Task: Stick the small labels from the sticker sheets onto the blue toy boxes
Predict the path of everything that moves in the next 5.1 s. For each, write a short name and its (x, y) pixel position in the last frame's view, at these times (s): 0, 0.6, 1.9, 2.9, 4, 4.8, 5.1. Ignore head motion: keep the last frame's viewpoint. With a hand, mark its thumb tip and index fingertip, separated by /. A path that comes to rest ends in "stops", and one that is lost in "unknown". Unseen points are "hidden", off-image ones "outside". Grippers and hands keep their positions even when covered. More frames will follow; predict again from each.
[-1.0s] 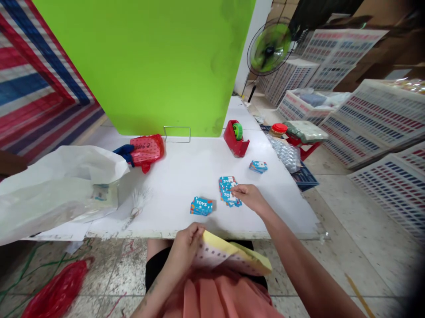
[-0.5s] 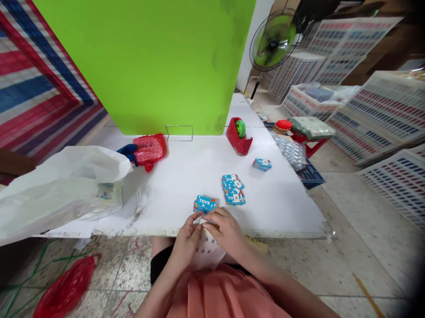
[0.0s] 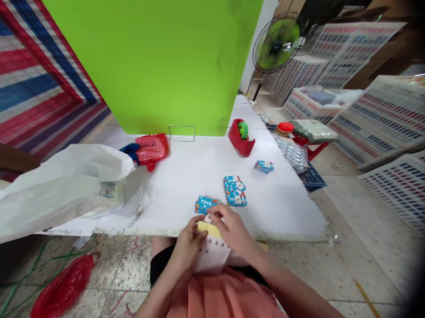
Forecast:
white and yellow sticker sheet: (212, 247) (225, 256) (226, 255) (231, 256) (211, 253) (207, 255) (193, 268)
blue TOYS card: (207, 204) (207, 204) (206, 204) (229, 191) (233, 201) stops
small white label: (208, 218) (209, 206) (211, 201) (232, 190) (235, 201) stops
left hand: (207, 231)/(206, 221) (205, 229)/(211, 228) (203, 230)/(210, 231) (207, 230)/(207, 242) (179, 240)/(178, 233) (174, 241)/(171, 244) (199, 243)/(201, 235)
right hand: (213, 215)/(209, 216) (210, 201)/(210, 203) (210, 200)/(210, 201) (230, 192)/(228, 191) (247, 232)/(244, 230) (245, 233)/(244, 237) (224, 237)/(223, 243)

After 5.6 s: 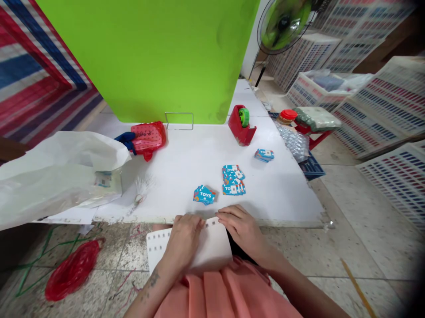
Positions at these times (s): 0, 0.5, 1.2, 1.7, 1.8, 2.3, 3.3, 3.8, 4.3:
white and yellow sticker sheet: (198, 250) (197, 249) (182, 249) (182, 247) (183, 247) (180, 244) (180, 246) (187, 244) (197, 246)
blue TOYS card: (206, 195) (206, 195) (206, 195) (206, 195) (206, 195) (205, 195) (233, 182) stops
small white label: (218, 220) (216, 219) (209, 194) (209, 195) (209, 195) (219, 190) (237, 180) stops
small white label: hidden hidden hidden hidden hidden hidden (212, 220) (213, 216) (206, 212)
left hand: (201, 220)/(203, 229) (200, 218)/(199, 230) (201, 226)/(206, 227) (202, 223)/(207, 223) (203, 221)/(207, 222) (205, 219)/(207, 220) (198, 220)/(203, 223) (199, 215)/(201, 219) (196, 213)/(199, 220)
right hand: (223, 219)/(214, 218) (222, 222)/(214, 219) (210, 192)/(210, 194) (210, 192)/(210, 194) (210, 192)/(210, 194) (210, 194)/(209, 196) (236, 181)/(234, 182) (219, 204)/(213, 202) (215, 209)/(211, 212)

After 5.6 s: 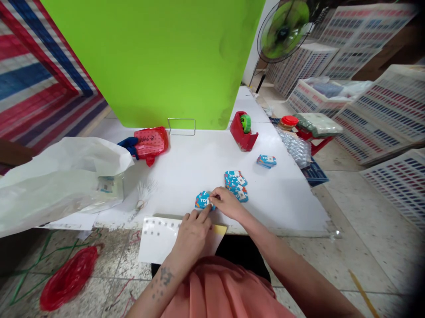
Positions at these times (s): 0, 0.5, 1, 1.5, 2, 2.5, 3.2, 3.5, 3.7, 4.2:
white and yellow sticker sheet: (179, 240) (180, 244) (182, 249) (184, 250) (196, 246) (201, 250) (187, 237) (187, 236) stops
blue TOYS card: (206, 201) (208, 198) (221, 193) (239, 198) stops
small white label: (211, 200) (212, 196) (225, 193) (234, 195) (243, 196) stops
small white label: hidden hidden hidden hidden (219, 223) (217, 222) (212, 202) stops
left hand: (207, 225)/(209, 225) (205, 231)/(208, 230) (206, 232)/(208, 237) (203, 226)/(207, 230) (206, 223)/(206, 229) (204, 219)/(205, 231) (206, 230)/(209, 230) (206, 229)/(210, 227) stops
right hand: (211, 198)/(210, 201) (212, 197)/(213, 198) (224, 192)/(223, 185) (240, 195)/(235, 190) (228, 218)/(220, 215) (221, 224)/(216, 225) (214, 198)/(214, 200) stops

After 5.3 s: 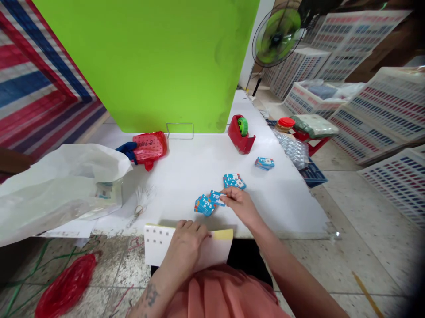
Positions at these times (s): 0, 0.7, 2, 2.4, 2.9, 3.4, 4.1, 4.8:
white and yellow sticker sheet: (187, 247) (198, 253) (195, 253) (196, 245) (193, 241) (194, 240) (192, 244) (194, 251)
blue TOYS card: (218, 198) (239, 200) (239, 200) (239, 200) (239, 200) (239, 200) (239, 200) hidden
blue TOYS card: (206, 205) (206, 205) (206, 205) (206, 205) (206, 205) (205, 204) (207, 203) (236, 193)
small white label: (222, 198) (241, 200) (241, 200) (241, 200) (241, 200) (241, 200) (241, 200) hidden
small white label: hidden (211, 228) (217, 211) (210, 207) (210, 207) (209, 204) (223, 198) (239, 192)
left hand: (204, 234)/(206, 239) (204, 225)/(205, 230) (198, 227)/(199, 234) (203, 234)/(206, 233) (205, 232)/(207, 231) (207, 228)/(208, 228) (202, 235)/(204, 236) (205, 239)/(208, 242)
right hand: (222, 197)/(222, 194) (219, 222)/(213, 218) (219, 211)/(219, 214) (212, 201)/(211, 204) (212, 201)/(212, 206) (212, 202)/(212, 207) (211, 202)/(211, 205) (237, 192)/(241, 192)

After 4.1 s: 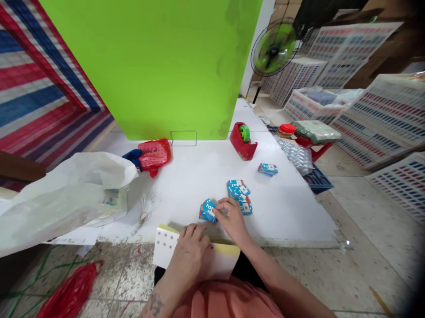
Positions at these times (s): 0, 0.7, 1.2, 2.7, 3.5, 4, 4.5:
white and yellow sticker sheet: (197, 253) (199, 259) (203, 263) (202, 249) (201, 253) (200, 258) (204, 251)
blue TOYS card: (211, 209) (240, 199) (243, 207) stops
small white label: (228, 205) (243, 198) hidden (245, 205) stops
small white label: hidden hidden hidden (214, 210) (208, 190) (211, 190) (214, 210)
left hand: (207, 243)/(209, 243) (211, 247)/(213, 250) (208, 244)/(211, 250) (206, 235)/(208, 237) (202, 233)/(204, 233) (205, 245)/(207, 243) (212, 241)/(213, 239)
right hand: (215, 208)/(216, 212) (241, 198)/(245, 198) (244, 204)/(242, 198) (216, 205)/(215, 206) (209, 220)/(209, 189) (213, 215)/(211, 193) (215, 206)/(213, 208)

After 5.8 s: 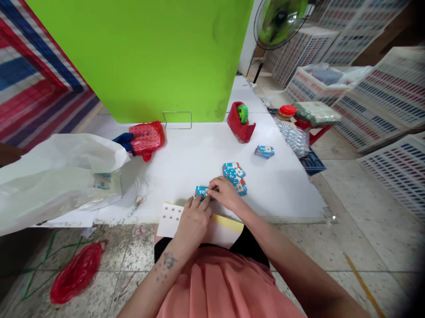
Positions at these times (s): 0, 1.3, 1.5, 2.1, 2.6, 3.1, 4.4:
white and yellow sticker sheet: (201, 228) (199, 235) (199, 234) (201, 236) (201, 238) (202, 238) (211, 241)
blue TOYS card: (205, 192) (206, 189) (208, 185) (238, 185) (238, 192) stops
small white label: (209, 192) (210, 187) (212, 186) (243, 184) (242, 191) stops
left hand: (209, 212)/(209, 212) (202, 224)/(205, 224) (202, 224)/(205, 224) (203, 226)/(209, 228) (205, 229)/(208, 233) (204, 227)/(206, 231) (205, 212)/(205, 222)
right hand: (209, 190)/(209, 191) (209, 188)/(211, 189) (211, 185)/(214, 186) (240, 183)/(237, 180) (200, 207)/(205, 182) (204, 205)/(202, 188) (222, 214)/(216, 206)

